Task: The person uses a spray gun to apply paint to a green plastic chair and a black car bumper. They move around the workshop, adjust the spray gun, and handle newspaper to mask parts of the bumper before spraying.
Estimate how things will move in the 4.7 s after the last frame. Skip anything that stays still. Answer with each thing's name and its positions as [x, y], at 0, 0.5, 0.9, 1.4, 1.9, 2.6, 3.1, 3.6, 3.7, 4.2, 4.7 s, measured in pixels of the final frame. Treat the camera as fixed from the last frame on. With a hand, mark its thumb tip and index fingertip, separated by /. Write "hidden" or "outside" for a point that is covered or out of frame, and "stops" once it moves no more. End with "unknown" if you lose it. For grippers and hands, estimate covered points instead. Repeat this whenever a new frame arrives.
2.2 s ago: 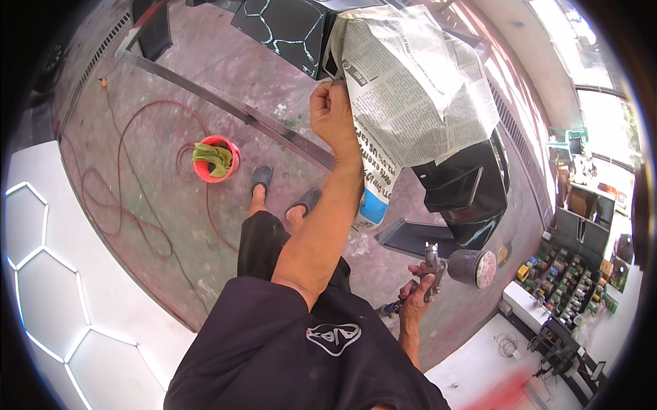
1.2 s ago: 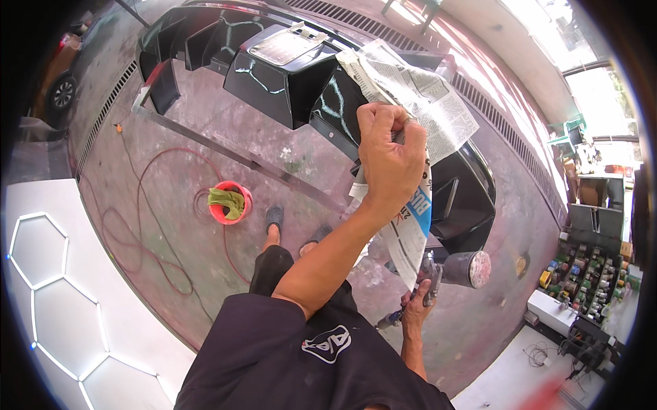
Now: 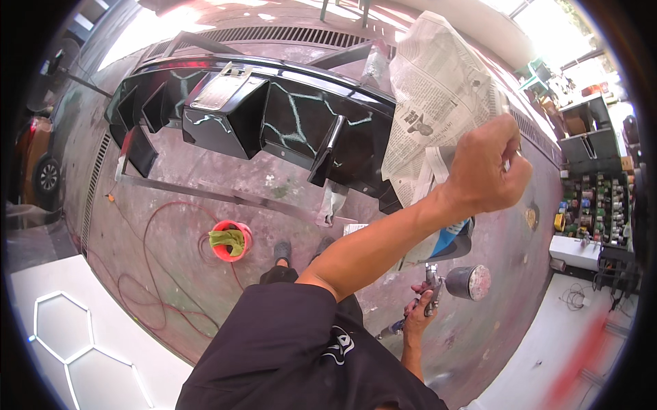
newspaper sheet with blue print: [436, 118] [428, 245] [339, 279] [344, 268] stops
metal spray gun with cup: [433, 287] [440, 364] [422, 409] [414, 382] [431, 352] [368, 304] [366, 251] [324, 187] [322, 185] [316, 179] [309, 164]
round paint-speckled cup lid: [479, 283] [480, 373] outside [450, 391] [475, 364] [494, 327] [495, 200] [401, 71] [387, 68] [371, 57] [355, 44]
red air hose: [236, 277] [343, 349] [340, 360] [353, 343] [343, 359] hidden hidden [345, 268] [346, 266] stops
left hand: [510, 154]/[504, 153] [427, 343]/[426, 336] [378, 308]/[378, 307] [385, 288]/[390, 282] [388, 347]/[397, 346] [336, 341]/[348, 338] [352, 306]/[367, 300] [312, 275]/[320, 255] [311, 276]/[318, 256] stops
right hand: [430, 291]/[422, 284] [429, 361]/[429, 355] [424, 406]/[420, 396] [411, 381]/[408, 373] [422, 361]/[420, 349] [347, 350]/[358, 298] [337, 278]/[350, 245] [295, 212]/[307, 183] [295, 212]/[306, 182] [291, 204]/[302, 181] [284, 191]/[297, 172]

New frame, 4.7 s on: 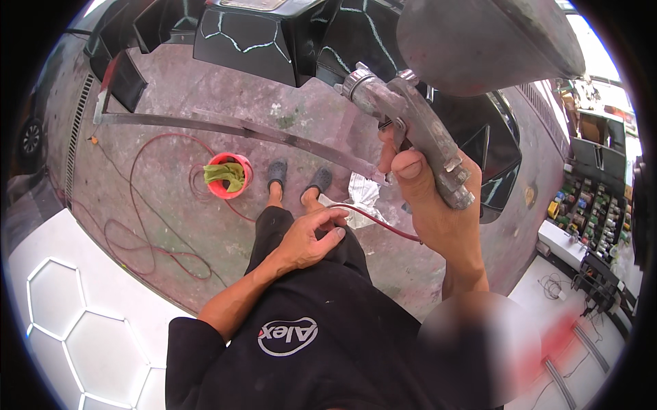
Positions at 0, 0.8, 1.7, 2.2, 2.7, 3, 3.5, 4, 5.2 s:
metal spray gun with cup: [421, 128] [396, 151] [453, 70] outside outside outside outside outside outside
round paint-speckled cup lid: [549, 29] [463, 47] hidden hidden hidden hidden hidden hidden hidden
red air hose: [378, 221] [373, 218] [367, 257] [364, 233] [362, 223] [368, 224] [380, 231] [358, 237] [276, 221]
left hand: [340, 236]/[346, 214] [337, 238]/[343, 216] [266, 242]/[259, 236] [252, 234]/[259, 244] [248, 232]/[252, 236] [249, 232]/[251, 233] [247, 230]/[252, 232] [247, 230]/[252, 233] [242, 222]/[241, 216]
right hand: [385, 161]/[388, 130] [368, 181]/[374, 152] [456, 77]/[406, 93] outside/[386, 32] outside/[385, 25] outside/[392, 19] outside/[401, 27] outside/[380, 37] outside/[357, 1]

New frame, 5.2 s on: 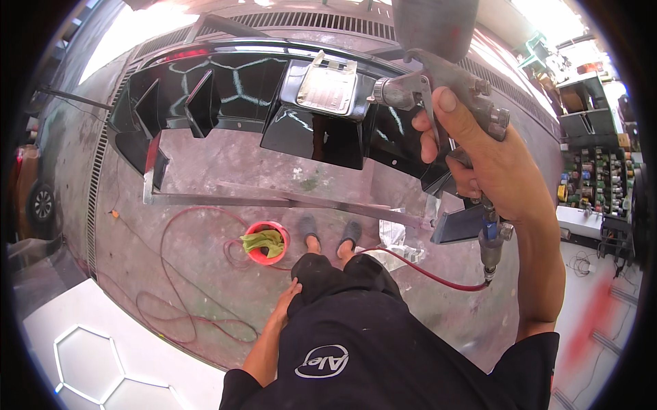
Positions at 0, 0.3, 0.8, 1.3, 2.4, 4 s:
metal spray gun with cup: [447, 90] [400, 65] [385, 52] [372, 56] [482, 116] [159, 187]
red air hose: [423, 271] [410, 267] [406, 262] [404, 263] [445, 285] [212, 325]
left hand: [301, 283]/[295, 278] [300, 283]/[297, 279] [299, 284]/[295, 279] [298, 284]/[296, 280] [303, 284]/[297, 280] [144, 188]/[188, 198]
right hand: [437, 87]/[428, 128] [377, 71]/[389, 116] [355, 57]/[373, 108] [349, 63]/[367, 114] [483, 118]/[459, 154] [352, 277]/[383, 261]

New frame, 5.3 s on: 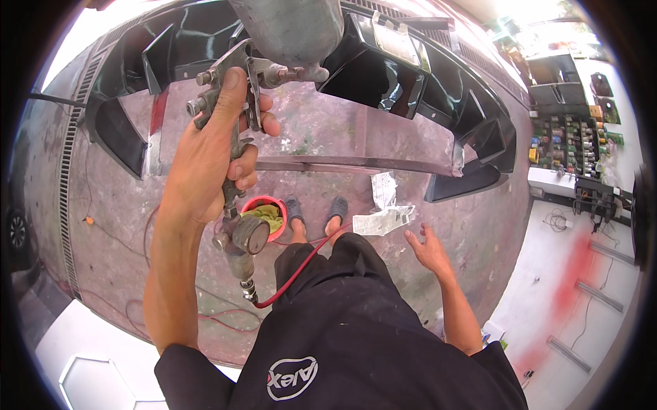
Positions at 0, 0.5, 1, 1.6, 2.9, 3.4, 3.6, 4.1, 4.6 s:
metal spray gun with cup: [236, 77] [233, 68] [225, 107] [223, 92] [381, 234] [423, 223] [402, 233] [399, 226] [447, 311]
round paint-speckled cup lid: hidden hidden hidden hidden [430, 238] [467, 213] [438, 217] [391, 250] [446, 336]
red air hose: [298, 272] [299, 274] [291, 282] [321, 277] [398, 258] [421, 269] [427, 260] [427, 256] [451, 292]
left hand: [230, 67]/[267, 104] [231, 55]/[269, 95] [219, 103]/[253, 135] [217, 78]/[254, 115] [383, 251]/[381, 227] [426, 235]/[417, 218] [409, 246]/[400, 233] [386, 261]/[397, 240] [440, 316]/[452, 304]
right hand: [407, 233]/[425, 224] [406, 234]/[424, 224] [401, 228]/[419, 217] [395, 231]/[411, 222] [410, 265]/[415, 259] [428, 279]/[430, 276] [428, 285]/[428, 283] [394, 321]/[393, 322] [374, 341]/[370, 342]

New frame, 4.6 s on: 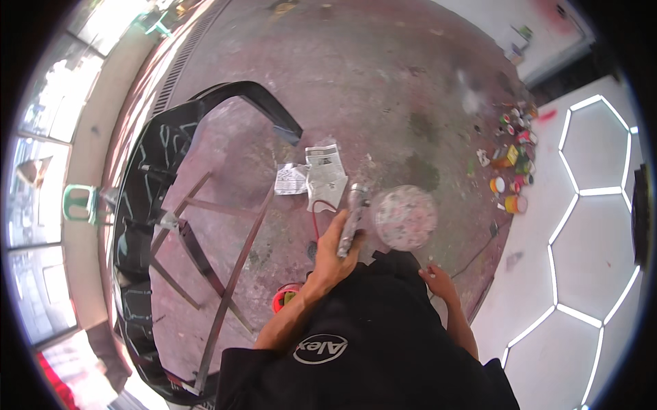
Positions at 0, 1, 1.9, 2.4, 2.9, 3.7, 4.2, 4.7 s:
metal spray gun with cup: [353, 218] [541, 119] [505, 48] [498, 58] [493, 57] [477, 48] [477, 51] [475, 56]
round paint-speckled cup lid: [406, 217] [569, 101] [523, 35] [517, 58] [503, 58] [492, 53] [495, 55] [490, 61]
left hand: [354, 233]/[343, 209] [547, 125]/[537, 118] [509, 49]/[500, 49] [503, 61]/[495, 56] [498, 59]/[494, 59] [481, 51]/[478, 49] [481, 54]/[477, 50] [479, 59]/[475, 57]
right hand: [420, 269]/[428, 265] [540, 124]/[525, 111] [502, 57]/[492, 55] [512, 103]/[508, 108] [500, 83]/[493, 83] [473, 71]/[468, 72] [476, 70]/[472, 70] [486, 79]/[481, 81]

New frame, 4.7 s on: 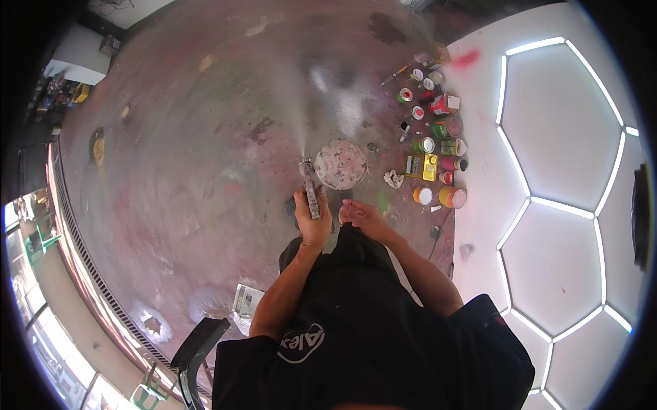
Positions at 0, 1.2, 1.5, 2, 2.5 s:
metal spray gun with cup: [310, 189] [328, 164] [294, 183] [315, 192] [348, 174]
round paint-speckled cup lid: [341, 164] [344, 110] [297, 134] [346, 152] [437, 131]
left hand: [319, 192]/[310, 188] [340, 171]/[317, 159] [309, 178]/[306, 177] [329, 189]/[316, 179] [357, 165]/[353, 165]
right hand: [345, 211]/[340, 204] [328, 159]/[313, 154] [345, 149]/[344, 144] [324, 161]/[352, 132] [444, 130]/[432, 120]

